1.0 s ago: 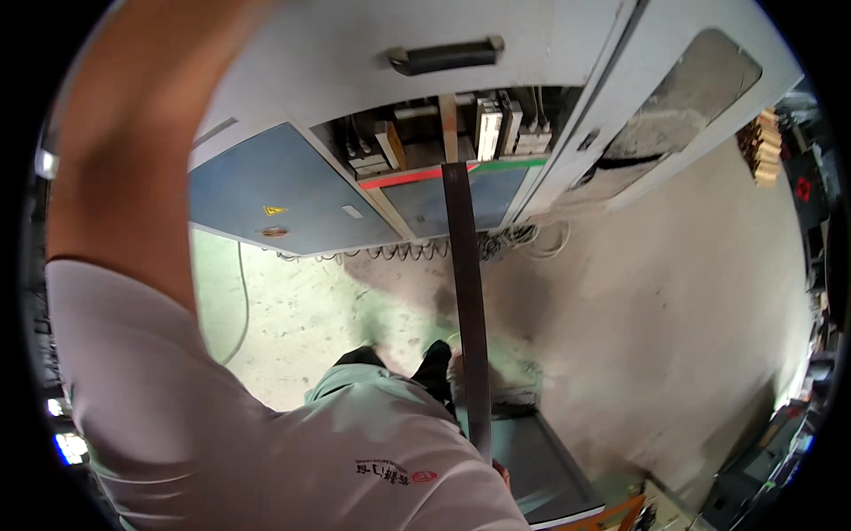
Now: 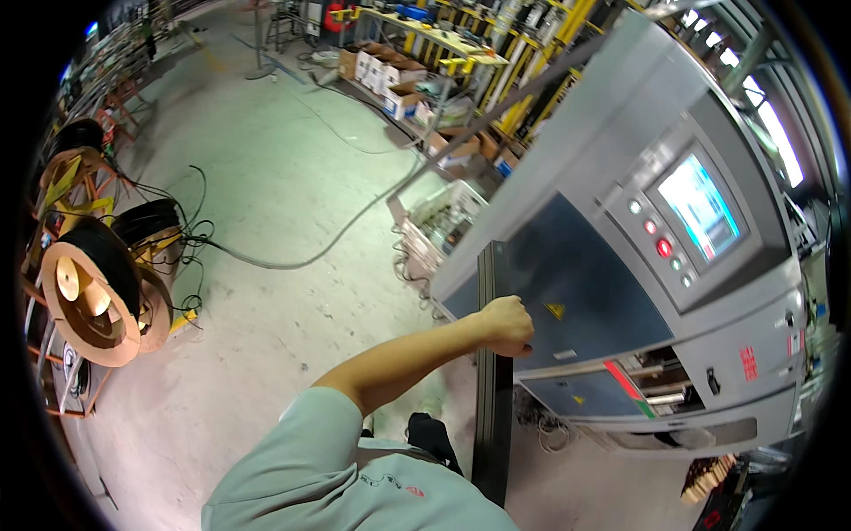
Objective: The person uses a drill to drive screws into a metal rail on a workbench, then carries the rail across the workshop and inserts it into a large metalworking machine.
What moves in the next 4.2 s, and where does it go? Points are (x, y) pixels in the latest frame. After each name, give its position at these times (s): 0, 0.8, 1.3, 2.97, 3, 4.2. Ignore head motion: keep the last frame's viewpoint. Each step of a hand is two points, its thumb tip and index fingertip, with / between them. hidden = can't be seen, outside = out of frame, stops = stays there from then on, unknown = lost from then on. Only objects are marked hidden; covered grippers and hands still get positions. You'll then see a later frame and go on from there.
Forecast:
long dark metal rail: (493, 378) (381, 168) (344, 107) (379, 19) (379, 20) (416, 52)
left hand: (524, 354)/(508, 339) (384, 212)/(393, 202) (339, 110)/(342, 107) (381, 23)/(382, 22) (381, 22)/(383, 22) (380, 35)/(385, 35)
right hand: (473, 455)/(466, 464) (399, 238)/(393, 248) (375, 193)/(377, 211) (407, 34)/(415, 36) (409, 34)/(416, 36) (421, 50)/(421, 51)

